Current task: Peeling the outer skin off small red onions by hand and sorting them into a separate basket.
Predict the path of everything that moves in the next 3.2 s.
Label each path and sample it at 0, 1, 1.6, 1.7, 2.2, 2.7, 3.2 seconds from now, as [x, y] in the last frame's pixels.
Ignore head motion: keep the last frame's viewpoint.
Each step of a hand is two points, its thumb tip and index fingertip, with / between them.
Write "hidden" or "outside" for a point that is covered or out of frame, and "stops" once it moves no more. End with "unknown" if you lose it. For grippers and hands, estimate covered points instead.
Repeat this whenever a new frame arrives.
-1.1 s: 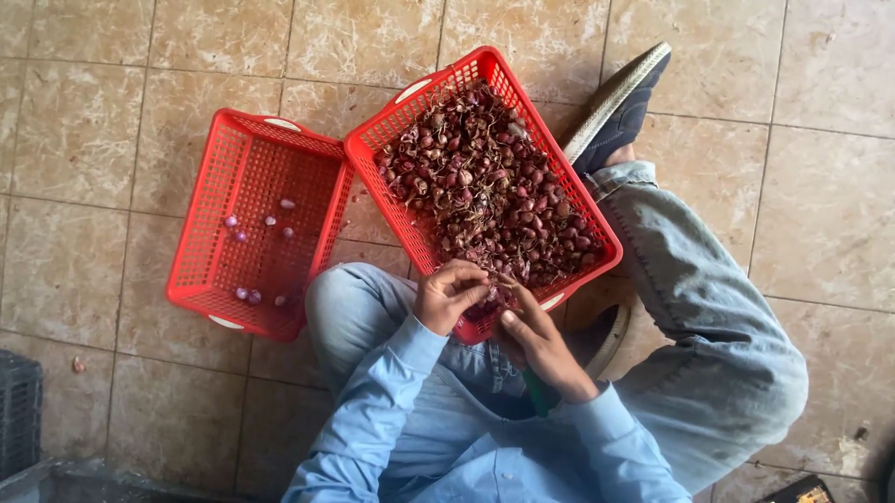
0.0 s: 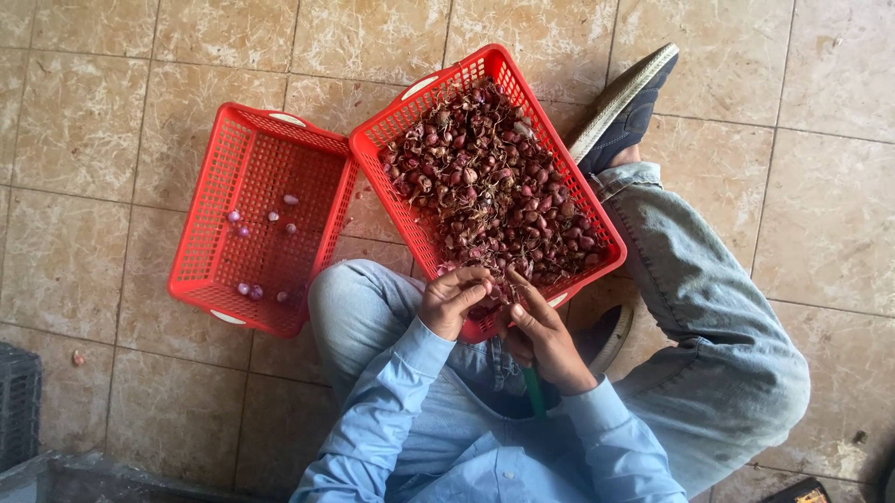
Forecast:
right hand: [516, 305]/[510, 268] [519, 307]/[506, 270] [507, 321]/[497, 278] [506, 321]/[496, 279] [507, 314]/[494, 292] [512, 312]/[499, 292] [507, 308]/[495, 285]

